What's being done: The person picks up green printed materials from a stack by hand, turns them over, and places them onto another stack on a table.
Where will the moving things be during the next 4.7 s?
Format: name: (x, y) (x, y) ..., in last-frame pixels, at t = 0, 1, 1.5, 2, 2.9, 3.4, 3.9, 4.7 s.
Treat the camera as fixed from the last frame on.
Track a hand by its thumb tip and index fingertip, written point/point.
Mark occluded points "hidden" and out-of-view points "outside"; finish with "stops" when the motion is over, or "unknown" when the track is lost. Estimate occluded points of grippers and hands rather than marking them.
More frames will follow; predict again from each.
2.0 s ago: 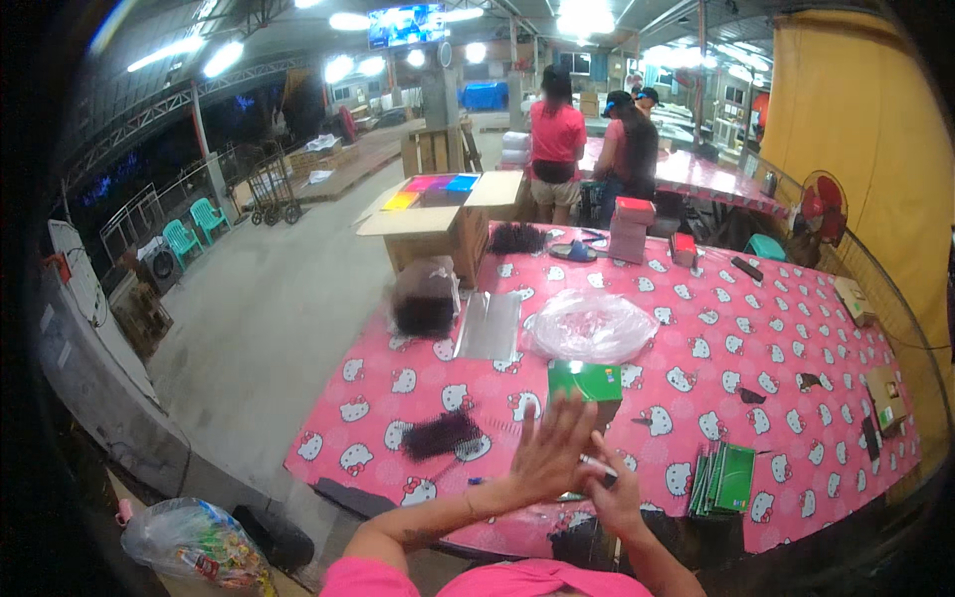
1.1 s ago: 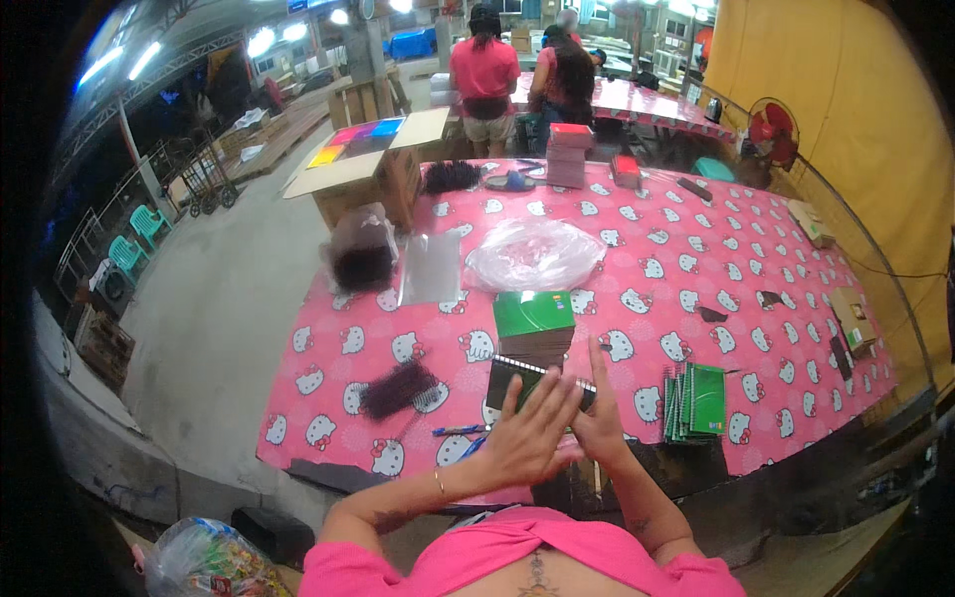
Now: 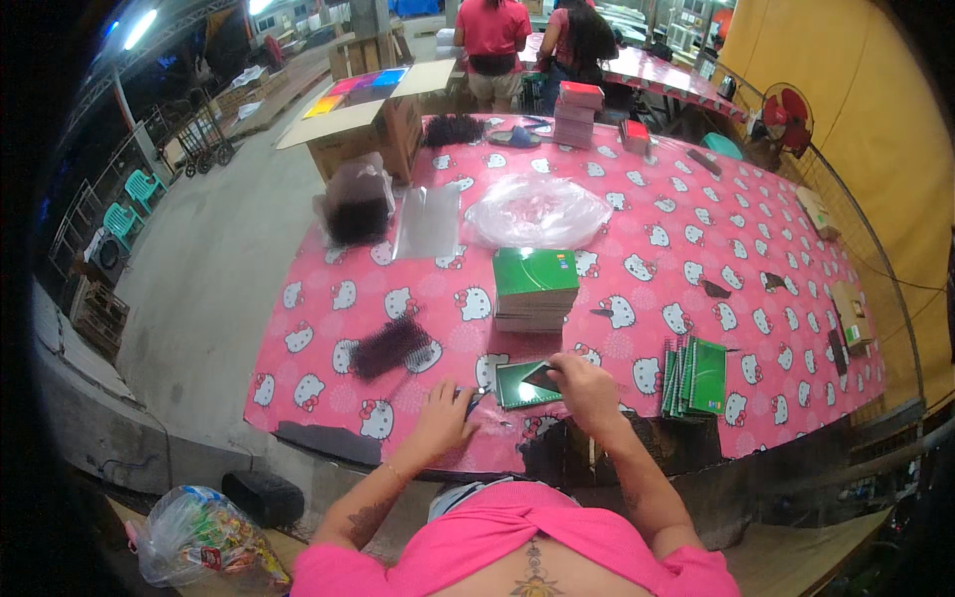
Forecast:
green spiral notebook: (543, 376) (534, 380) (722, 360) (711, 374) stops
green spiral notebook: (518, 387) (518, 387) (518, 387) (542, 379) (530, 380) stops
blue-handled pliers: (470, 403) (504, 389) (453, 387) (430, 398) stops
left hand: (479, 413)/(473, 388) (509, 398)/(509, 387) (503, 415)/(498, 390) (537, 408)/(540, 379) (512, 386)/(520, 365) (425, 366)/(421, 352) (475, 373)/(475, 362) (489, 365)/(488, 365)
right hand: (553, 374)/(557, 363) (532, 377)/(537, 370) (732, 352)/(731, 346) (627, 372)/(639, 352) (540, 388)/(544, 376) stops

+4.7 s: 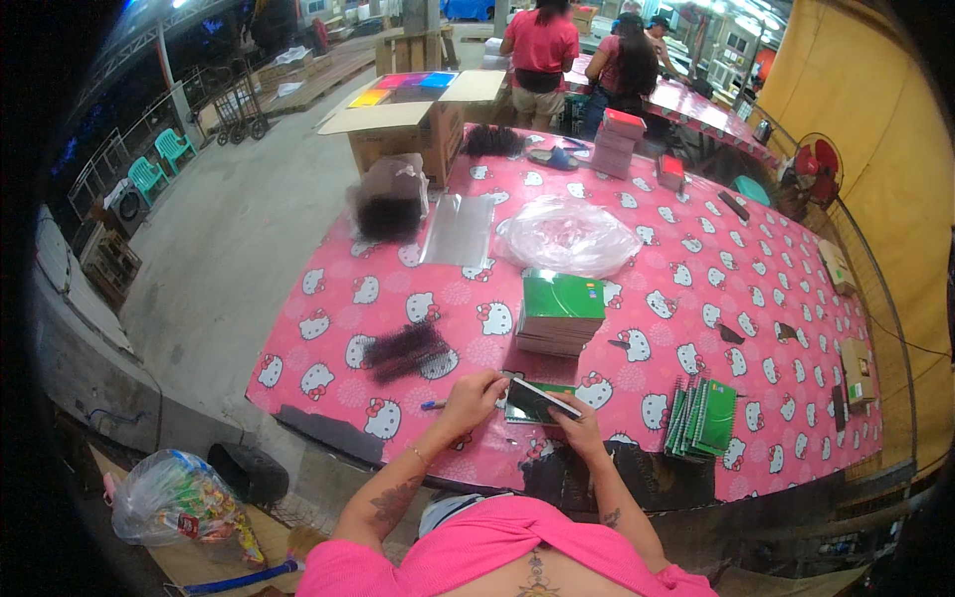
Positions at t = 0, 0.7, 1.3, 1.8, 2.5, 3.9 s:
green spiral notebook: (542, 401) (551, 405) (560, 412) (564, 417) (566, 421) (581, 416)
black spiral coil: (497, 381) (492, 382) (493, 385) (488, 388) (483, 385) (523, 361)
left hand: (503, 381)/(502, 381) (509, 397)/(513, 383) (509, 393)/(517, 388) (512, 402)/(517, 390) (519, 408)/(522, 388) (558, 465)/(553, 394)
right hand: (550, 410)/(548, 395) (558, 413)/(551, 396) (561, 421)/(556, 404) (562, 423)/(557, 405) (561, 428)/(557, 405) (561, 415)/(563, 386)

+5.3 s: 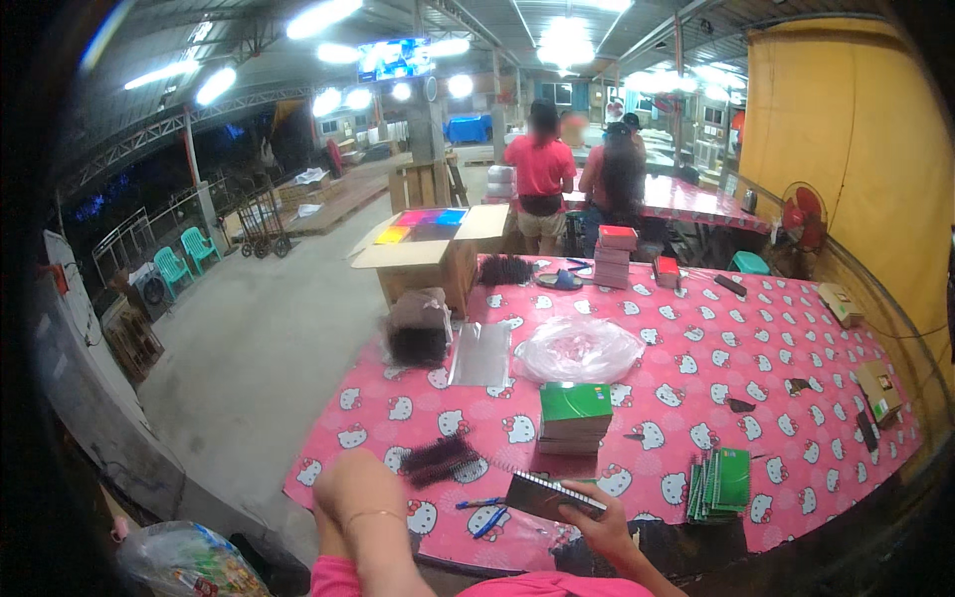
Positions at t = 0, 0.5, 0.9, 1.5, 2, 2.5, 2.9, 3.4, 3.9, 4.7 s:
green spiral notebook: (552, 500) (555, 500) (551, 501) (590, 504) (575, 481) (582, 482) (593, 482) (593, 479) (586, 502) (564, 489)
blue-handled pliers: (486, 513) (486, 513) (486, 513) (486, 513) (486, 513) (486, 513) (486, 513) (486, 513) (486, 513) (542, 518)
black spiral coil: (515, 472) (515, 468) (515, 472) (506, 469) (519, 457) (523, 462) (533, 459) (535, 457) hidden hidden
right hand: (561, 512)/(563, 483) (563, 511)/(566, 488) (563, 513)/(565, 490) (577, 510)/(575, 496) (574, 498)/(595, 454) (579, 504)/(617, 444) (579, 496)/(621, 441) (583, 497)/(624, 436) (602, 491)/(597, 472) (563, 491)/(566, 483)

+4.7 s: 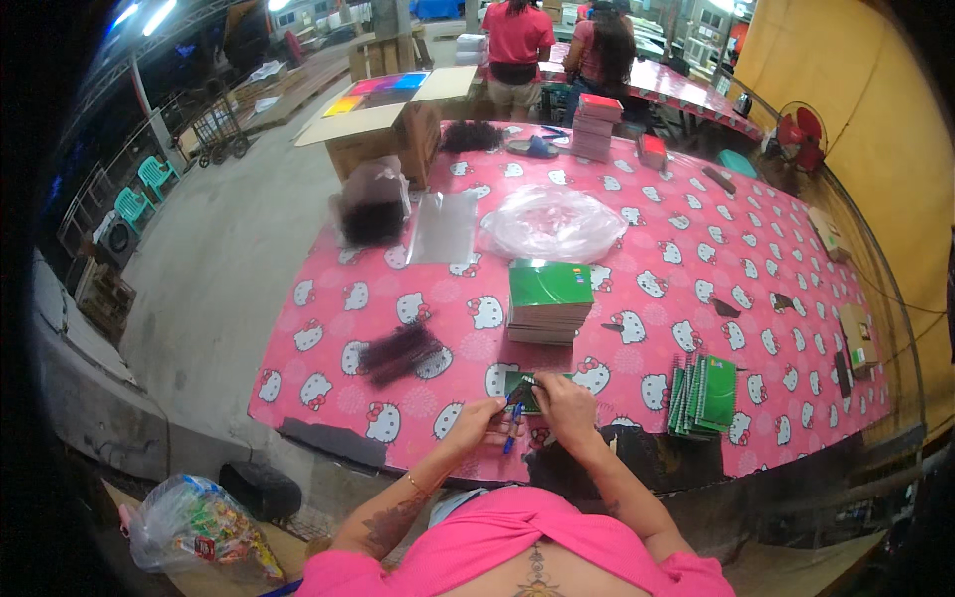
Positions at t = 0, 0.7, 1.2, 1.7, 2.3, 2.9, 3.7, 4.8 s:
green spiral notebook: (537, 388) (541, 389) (730, 373) (680, 378) (623, 368) (684, 369) (715, 392) (715, 392)
green spiral notebook: (519, 391) (519, 391) (519, 391) (546, 424) stops
blue-handled pliers: (513, 419) (509, 401) (446, 397) (451, 406) stops
left hand: (499, 401)/(513, 408) (513, 409)/(512, 386) (505, 402)/(503, 375) (544, 466)/(553, 418) (548, 464)/(553, 418) (546, 466)/(549, 418) (544, 465)/(546, 416) (531, 435)/(534, 418)
right hand: (536, 390)/(539, 380) (536, 387)/(542, 379) (748, 360)/(749, 348) (618, 420)/(612, 397) (595, 381)/(627, 356) (711, 373)/(683, 348) (582, 425)/(600, 386) (557, 426)/(566, 403)

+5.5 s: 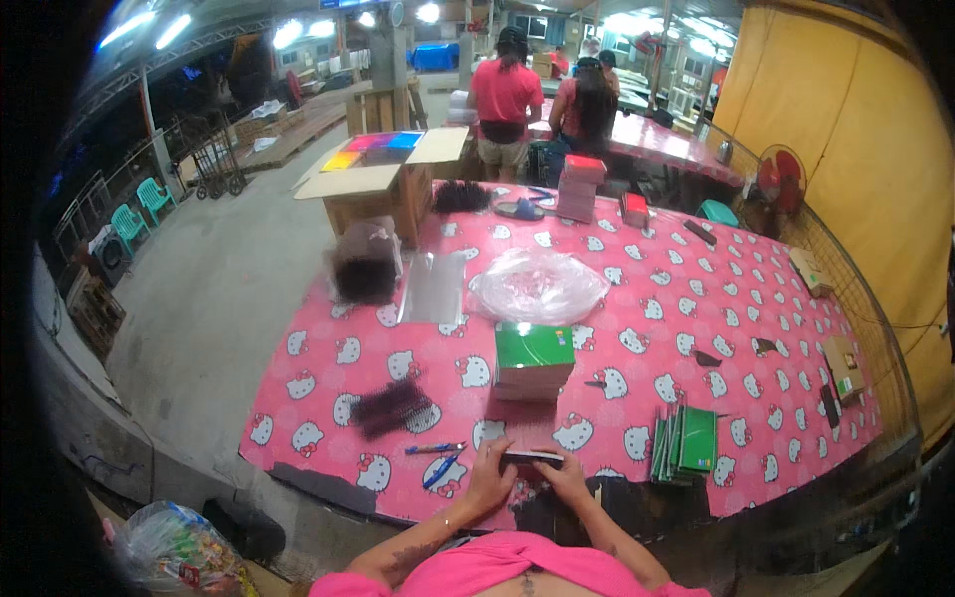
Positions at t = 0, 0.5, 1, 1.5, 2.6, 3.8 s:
green spiral notebook: (531, 460) (526, 458) (537, 448) (535, 453) (548, 444) (528, 452)
left hand: (511, 463)/(511, 439) (512, 453)/(508, 436) (421, 424)/(412, 416) (423, 436)/(417, 421) (514, 424)/(520, 406) outside
right hand: (533, 464)/(534, 451) (536, 460)/(537, 449) (549, 451)/(553, 441) (548, 457)/(554, 445) (564, 452)/(568, 438) (543, 456)/(549, 444)

